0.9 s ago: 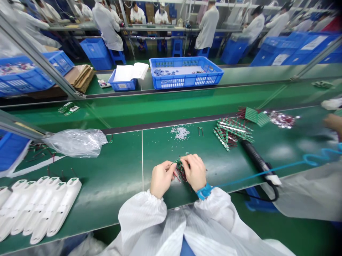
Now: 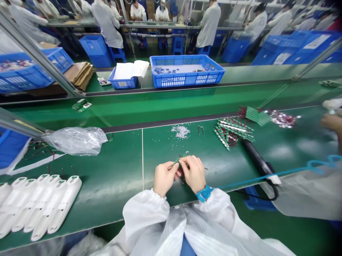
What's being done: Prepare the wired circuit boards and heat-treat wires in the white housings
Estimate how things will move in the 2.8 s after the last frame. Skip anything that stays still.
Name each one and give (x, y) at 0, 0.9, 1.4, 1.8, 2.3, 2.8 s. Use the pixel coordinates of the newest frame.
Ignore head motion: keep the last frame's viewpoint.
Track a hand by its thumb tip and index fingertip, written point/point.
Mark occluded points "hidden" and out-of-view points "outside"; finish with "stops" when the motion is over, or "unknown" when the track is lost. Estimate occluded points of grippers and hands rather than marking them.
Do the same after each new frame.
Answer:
left hand: (180, 163)/(181, 169) (180, 162)/(180, 166) (180, 166)/(178, 176) (179, 163)/(179, 175) (173, 160)/(172, 158) (177, 166)/(179, 163)
right hand: (182, 160)/(180, 164) (179, 166)/(180, 165) (179, 164)/(179, 162) (182, 160)/(181, 164) (189, 164)/(198, 146) (178, 167)/(178, 158)

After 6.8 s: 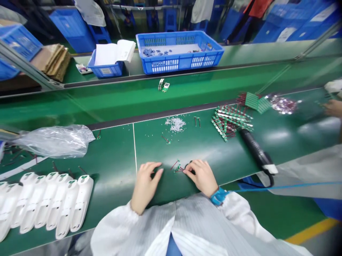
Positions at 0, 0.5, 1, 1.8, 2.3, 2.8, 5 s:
few small green wired circuit boards: (178, 168) (180, 156) (168, 152) (155, 150) outside hidden hidden
row of white plastic housings: (43, 203) (43, 203) (43, 203) (43, 203) (43, 203) (43, 214) (168, 170)
black corded electric screwdriver: (258, 151) (258, 151) (258, 151) (258, 151) hidden hidden (293, 131)
left hand: (161, 170)/(162, 167) (174, 164)/(175, 167) (167, 153)/(164, 155) (156, 156)/(158, 152) outside outside (167, 161)/(170, 155)
right hand: (184, 171)/(187, 172) (186, 161)/(187, 164) (172, 159)/(167, 160) (158, 153)/(159, 155) (161, 155)/(163, 149) unknown

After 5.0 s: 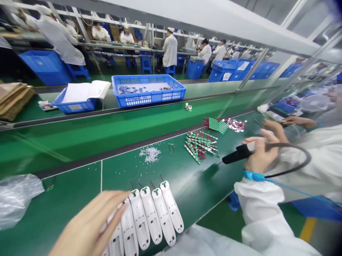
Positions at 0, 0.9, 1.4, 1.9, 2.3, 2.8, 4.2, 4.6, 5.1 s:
row of white plastic housings: (136, 220) (131, 227) stops
black corded electric screwdriver: (243, 151) (213, 156) (238, 159) (250, 168) (240, 165) (219, 152) (203, 151) (198, 152) (173, 154)
handful of small silver screws: hidden hidden (153, 153) (152, 152) (136, 151) (138, 194) hidden hidden (163, 212)
left hand: (135, 209)/(141, 197) (198, 176)/(198, 166) (156, 158)/(159, 152) (155, 155)/(154, 156) (140, 148)/(140, 147) (142, 183)/(144, 187) (170, 204)/(170, 210) (175, 203)/(172, 212) (165, 204)/(168, 197)
right hand: (256, 139)/(260, 132) (209, 142)/(211, 145) (231, 146)/(237, 146) (230, 160)/(255, 150) (221, 157)/(238, 150) (241, 147)/(211, 140) (212, 136)/(190, 143) (195, 168)/(175, 152) (159, 160)/(165, 150)

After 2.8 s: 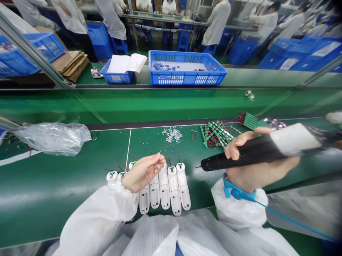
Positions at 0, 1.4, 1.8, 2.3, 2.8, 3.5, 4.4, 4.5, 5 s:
black corded electric screwdriver: (259, 149) (236, 142) (234, 139) (204, 135) (198, 134) (194, 134) (208, 137) (208, 137) (198, 134)
handful of small silver screws: (157, 163) hidden hidden (175, 185) stops
left hand: (162, 155)/(163, 159) (184, 182)/(182, 187) (190, 182)/(184, 188) (178, 180)/(183, 175) (182, 181)/(184, 178) (181, 180)/(184, 178) (186, 179)/(184, 185) (187, 180)/(184, 186) (177, 176)/(182, 175)
right hand: (311, 149)/(259, 130) (268, 123)/(233, 126) (239, 153)/(214, 130) (184, 138)/(192, 131) (181, 137)/(187, 131) (179, 138)/(184, 130) (191, 144)/(193, 134) (190, 144)/(193, 135) (181, 137)/(186, 131)

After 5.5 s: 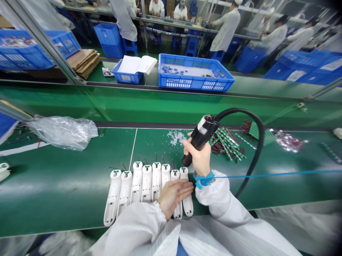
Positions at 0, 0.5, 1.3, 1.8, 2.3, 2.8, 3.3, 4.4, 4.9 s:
black corded electric screwdriver: (200, 138) (199, 137) (218, 142) (221, 143) (211, 142) (195, 140) (194, 139) (211, 144) (207, 141)
handful of small silver screws: (179, 191) (179, 191) (172, 187) (172, 187) (174, 188) (173, 191) (174, 191) (170, 188) (169, 190)
left hand: (186, 184)/(188, 181) (186, 182)/(188, 181) (176, 176)/(181, 174) (180, 176)/(182, 179) (176, 179)/(183, 179) (179, 184)/(183, 182) (180, 181)/(183, 181) (173, 176)/(176, 175) (174, 178)/(180, 178)
right hand: (184, 141)/(188, 136) (184, 141)/(188, 134) (196, 146)/(200, 136) (201, 145)/(205, 137) (189, 145)/(195, 137) (179, 143)/(184, 138) (178, 143)/(182, 136) (188, 148)/(192, 139) (185, 145)/(191, 137)

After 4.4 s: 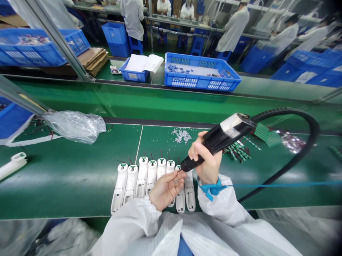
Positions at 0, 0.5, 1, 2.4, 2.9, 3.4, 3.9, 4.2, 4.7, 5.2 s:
black corded electric screwdriver: (218, 139) (214, 138) (198, 137) (201, 133) (188, 130) (184, 130) (199, 128) (193, 130) (199, 129) (189, 130)
handful of small silver screws: (174, 183) (174, 185) (174, 186) hidden (162, 180) (166, 182) (162, 182) (161, 182) hidden hidden
left hand: (177, 172)/(181, 171) (179, 174)/(184, 174) (181, 176)/(186, 178) (180, 175)/(179, 180) (164, 170)/(169, 168) (169, 175)/(172, 172) (167, 171)/(170, 167) (167, 172)/(171, 165) (170, 171)/(172, 172) (166, 166)/(167, 164)
right hand: (195, 143)/(199, 135) (192, 140)/(197, 133) (181, 139)/(186, 134) (185, 139)/(188, 132) (172, 133)/(177, 129) (169, 134)/(174, 131) (178, 134)/(181, 126) (174, 136)/(178, 128) (178, 136)/(182, 128) (171, 135)/(176, 129)

